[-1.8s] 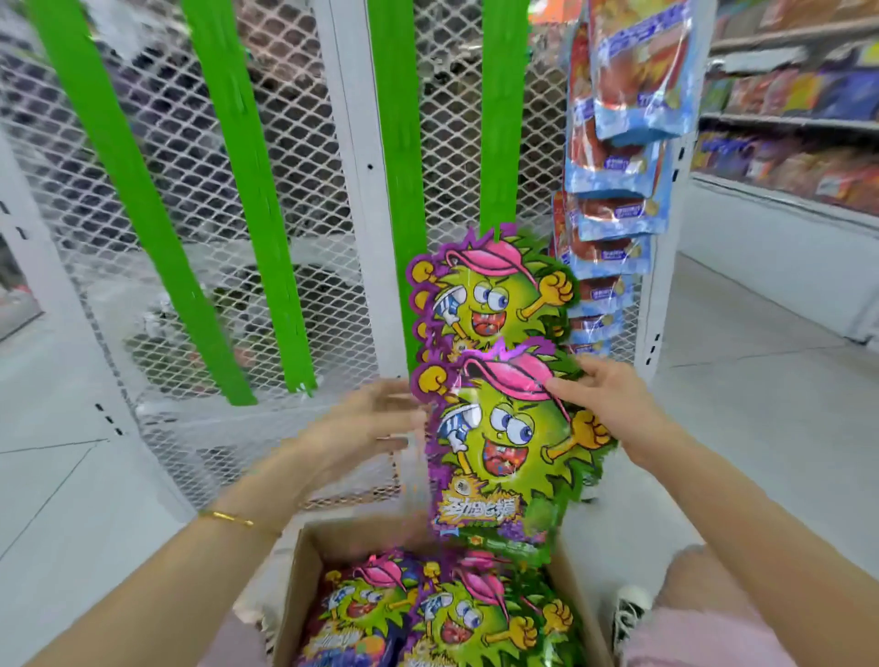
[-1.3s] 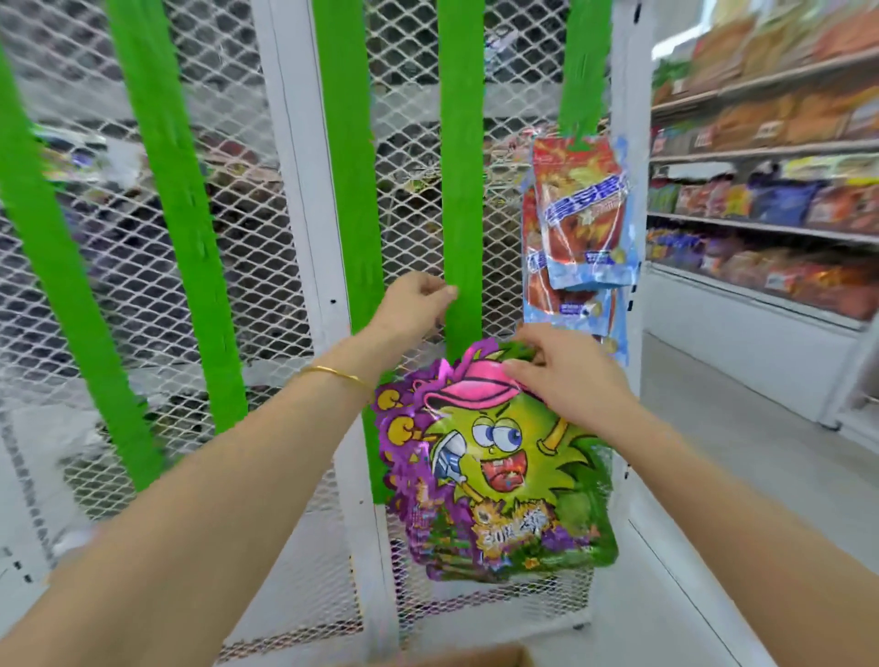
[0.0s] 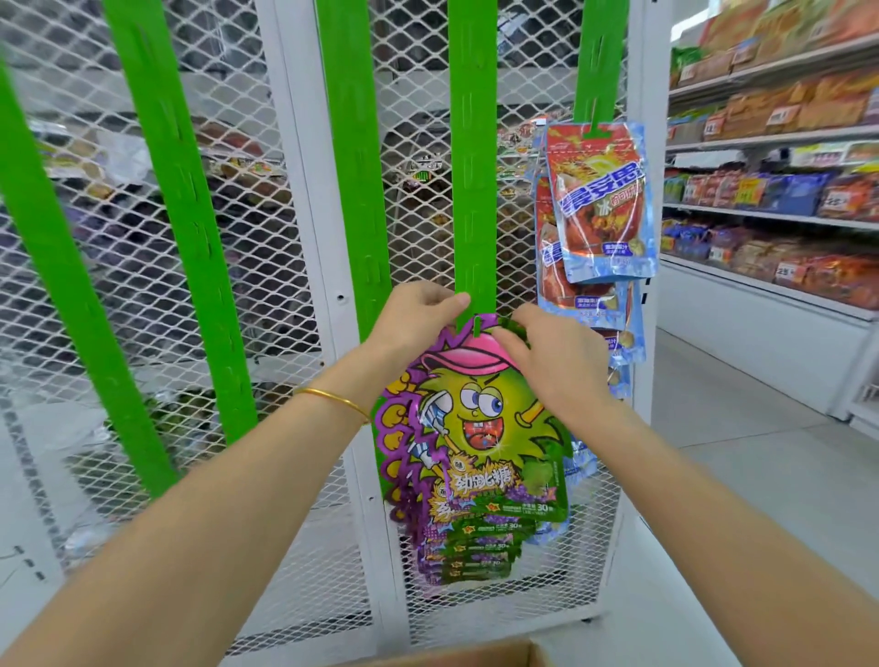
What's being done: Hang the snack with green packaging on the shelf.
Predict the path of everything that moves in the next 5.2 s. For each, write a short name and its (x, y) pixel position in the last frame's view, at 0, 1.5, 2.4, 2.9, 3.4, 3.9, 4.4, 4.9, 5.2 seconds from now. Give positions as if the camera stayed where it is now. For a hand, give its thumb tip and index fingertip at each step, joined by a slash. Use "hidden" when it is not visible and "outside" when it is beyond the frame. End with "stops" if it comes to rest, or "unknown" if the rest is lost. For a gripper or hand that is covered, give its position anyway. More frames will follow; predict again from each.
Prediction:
green cartoon candy packet: (488, 424) (472, 477) stops
green cartoon candy packet: hidden outside (515, 507) (516, 372) (489, 368) (469, 370) (481, 472) stops
left hand: (470, 290)/(466, 308) outside/(396, 660) (469, 352)/(466, 341) (478, 240)/(470, 259) (468, 225)/(463, 258) (438, 340)/(429, 295) outside/(397, 656) outside outside/(433, 661)
right hand: (492, 320)/(516, 324) outside (517, 430)/(512, 435) (496, 266)/(496, 253) (478, 258)/(491, 245) (500, 330)/(496, 298) outside outside outside

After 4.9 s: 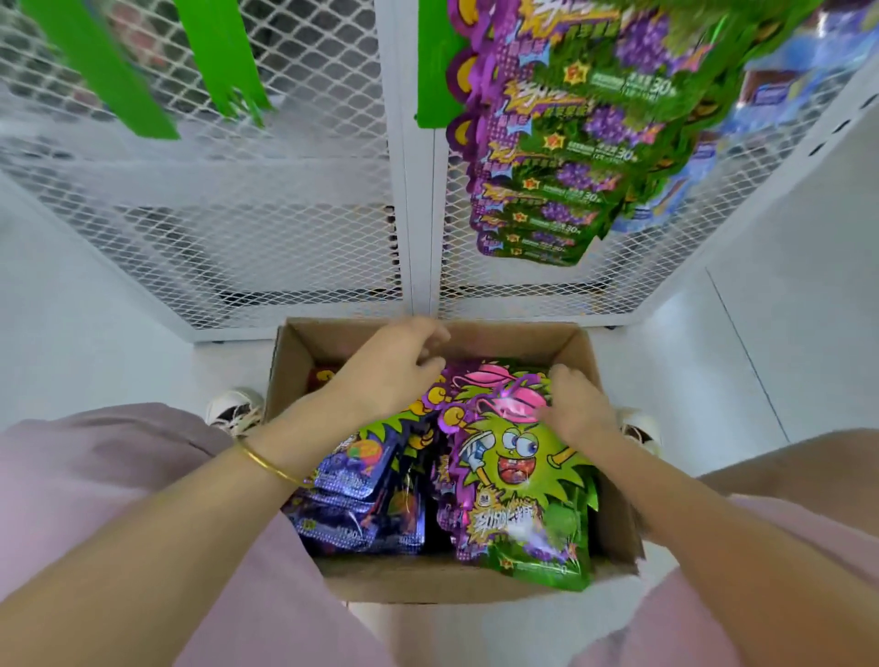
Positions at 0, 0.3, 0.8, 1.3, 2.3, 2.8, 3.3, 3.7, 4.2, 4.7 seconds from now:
green cartoon candy packet: (519, 481) (524, 443) (683, 215) hidden outside outside stops
green cartoon candy packet: hidden (524, 535) (524, 535) hidden hidden hidden (508, 437) (500, 424) (462, 388) (482, 391)
left hand: (441, 352)/(450, 329) (485, 368)/(488, 319) (619, 67)/(630, 44) unknown
right hand: (535, 406)/(555, 375) (545, 376)/(554, 371) (694, 101)/(677, 108) unknown

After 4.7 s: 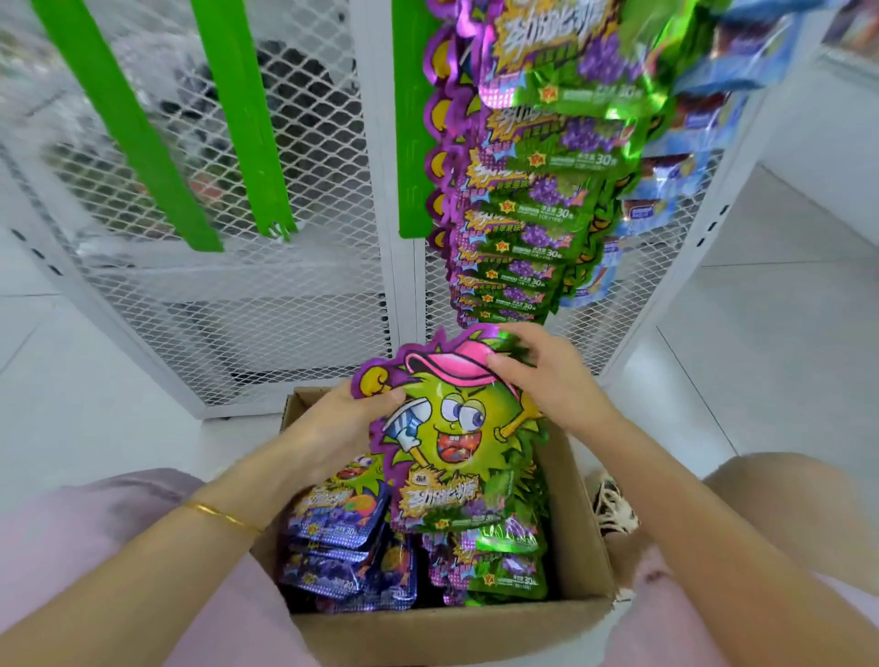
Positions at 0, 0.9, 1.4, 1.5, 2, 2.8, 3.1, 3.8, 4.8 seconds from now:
green cartoon candy packet: (456, 433) outside outside outside outside outside stops
green cartoon candy packet: (497, 539) hidden hidden hidden hidden (486, 484) (481, 492) (471, 407) outside
left hand: (405, 395)/(423, 383) outside outside outside outside (426, 401)/(433, 389) (432, 406)/(438, 399) (436, 387)/(439, 379) outside
right hand: (483, 357)/(488, 329) outside outside outside outside (443, 498)/(489, 458) (477, 472)/(490, 477) (492, 374)/(503, 329) outside

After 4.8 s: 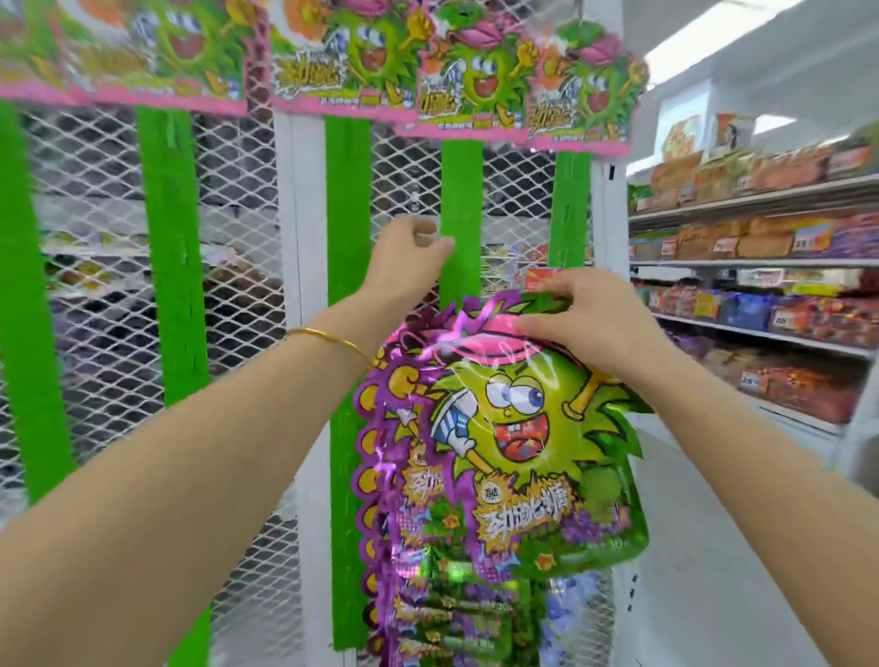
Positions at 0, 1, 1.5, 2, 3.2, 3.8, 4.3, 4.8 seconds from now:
green cartoon candy packet: (522, 433) (474, 366) (469, 432) stops
green cartoon candy packet: outside outside outside outside outside (445, 609) (494, 321) (478, 274)
left hand: (450, 241)/(437, 233) (451, 209)/(444, 235) (404, 628)/(406, 569) outside outside (366, 443)/(386, 410) (450, 184)/(452, 196) (444, 124)/(448, 163)
right hand: (498, 318)/(515, 305) (465, 259)/(479, 260) (438, 632)/(431, 590) outside outside (491, 426)/(489, 416) (494, 215)/(496, 206) (463, 149)/(479, 145)

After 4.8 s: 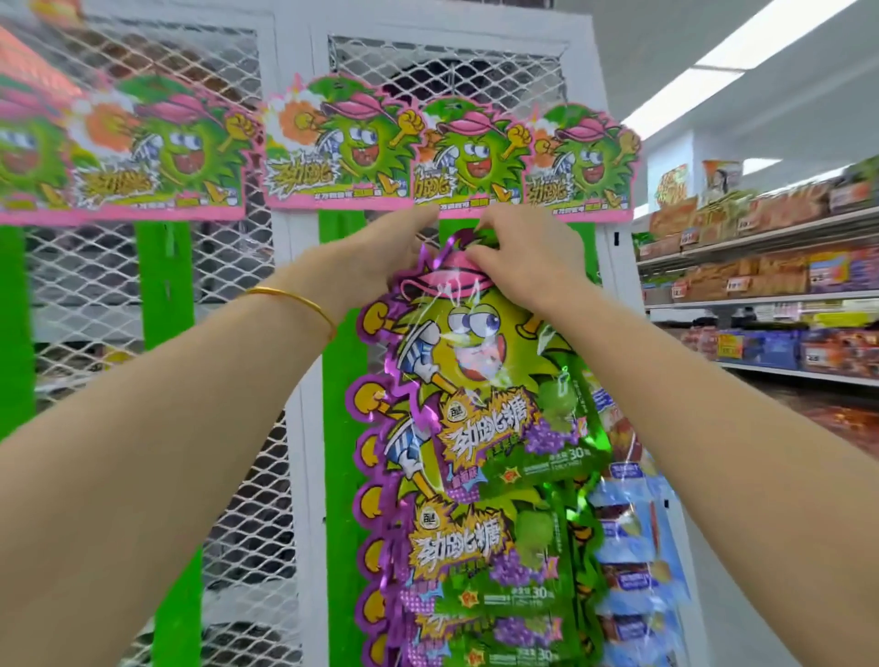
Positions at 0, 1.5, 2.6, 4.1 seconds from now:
green cartoon candy packet: (488, 364) (505, 390) (499, 411) hidden
left hand: (440, 209)/(448, 244) (448, 246)/(441, 246) (453, 256)/(447, 268) outside
right hand: (462, 232)/(478, 225) (484, 262)/(489, 258) (469, 287)/(485, 279) outside

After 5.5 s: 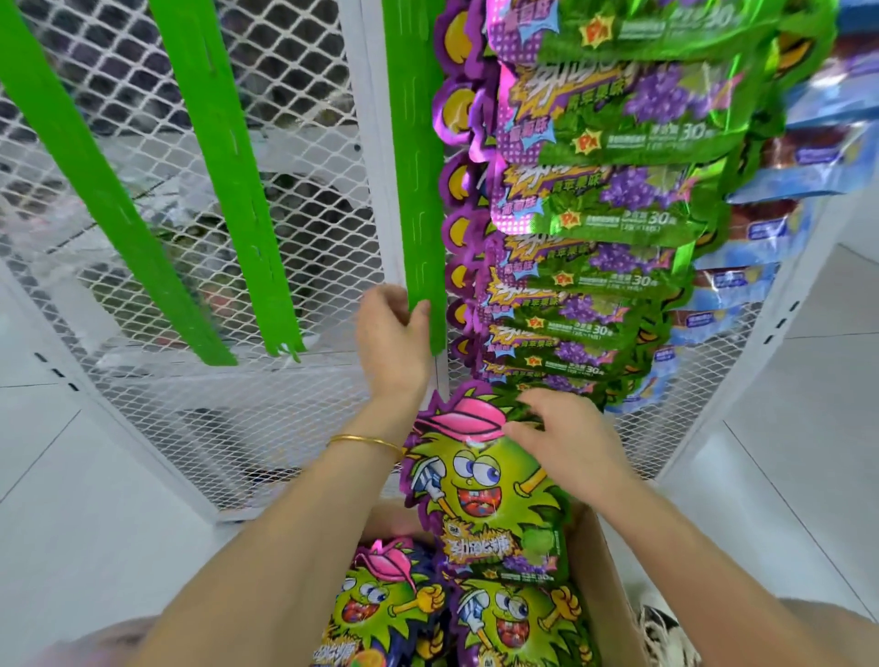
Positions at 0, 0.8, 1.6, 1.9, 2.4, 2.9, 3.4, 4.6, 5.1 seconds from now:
green cartoon candy packet: (483, 484) (420, 461) (439, 492) (442, 479) (432, 476) (417, 415) stops
green cartoon candy packet: (515, 626) (515, 626) (515, 626) (515, 626) (515, 626) (515, 626) (512, 643) (566, 575) (476, 468)
left hand: (424, 295)/(407, 292) (406, 332)/(403, 336) (415, 347)/(417, 380) (408, 343)/(400, 389) (410, 369)/(418, 387) (354, 418)/(356, 366) (389, 508)/(401, 481) (385, 357)/(378, 319) (429, 266)/(422, 274)
right hand: (498, 413)/(502, 398) (402, 362)/(451, 377) (427, 386)/(471, 422) (425, 366)/(469, 398) (440, 402)/(474, 421) (518, 492)/(522, 450) (529, 591)/(525, 559) (530, 502)/(528, 473) (466, 375)/(500, 396)

